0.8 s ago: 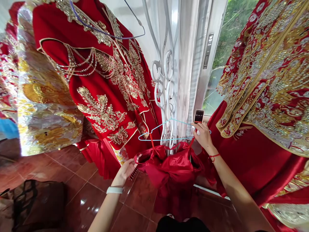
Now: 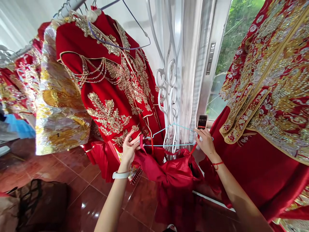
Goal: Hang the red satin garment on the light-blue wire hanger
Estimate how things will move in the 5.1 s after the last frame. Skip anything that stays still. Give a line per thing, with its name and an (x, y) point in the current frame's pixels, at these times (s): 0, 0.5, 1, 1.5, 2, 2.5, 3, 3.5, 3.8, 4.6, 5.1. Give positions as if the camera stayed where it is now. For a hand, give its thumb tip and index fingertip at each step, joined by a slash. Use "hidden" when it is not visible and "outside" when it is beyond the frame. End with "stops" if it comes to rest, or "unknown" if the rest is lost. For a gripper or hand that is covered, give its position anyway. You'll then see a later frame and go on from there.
red satin garment: (171, 179) (173, 176) (174, 173) (172, 172) (172, 171) (175, 172) (177, 174) (181, 175) (184, 175) (178, 171) (174, 168)
light-blue wire hanger: (172, 135) (175, 135) (174, 134) (172, 135) (169, 133) (175, 134) (177, 133) (178, 135) (180, 134) (177, 133) (174, 132)
left hand: (141, 141)/(134, 132) (152, 144)/(147, 131) (154, 145)/(148, 131) (147, 142)/(147, 135) unknown
right hand: (197, 136)/(190, 131) (197, 136)/(191, 131) (196, 136)/(189, 131) (196, 137)/(190, 132) (195, 138)/(188, 134) (201, 141)/(200, 134) (200, 170)/(201, 168) (214, 147)/(214, 151) (213, 133)/(215, 135) (199, 138)/(199, 133) (198, 131)/(197, 125)

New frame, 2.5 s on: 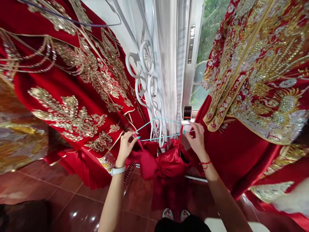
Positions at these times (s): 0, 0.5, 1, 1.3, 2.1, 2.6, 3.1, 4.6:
red satin garment: (163, 168) (167, 167) (170, 169) (172, 169) (167, 166) (163, 163) (162, 166) (165, 160)
left hand: (138, 136)/(138, 134) (140, 136)/(138, 135) (139, 137)/(139, 135) (141, 138)/(141, 136) (142, 137)/(141, 135) (126, 158)/(127, 158) (126, 146)/(122, 142) (140, 133)/(140, 129)
right hand: (187, 133)/(186, 126) (188, 159)/(189, 157) (199, 137)/(199, 140) (198, 123)/(199, 125) (185, 129)/(185, 125) (183, 123)/(182, 116) (153, 117)/(157, 121) (193, 131)/(193, 131)

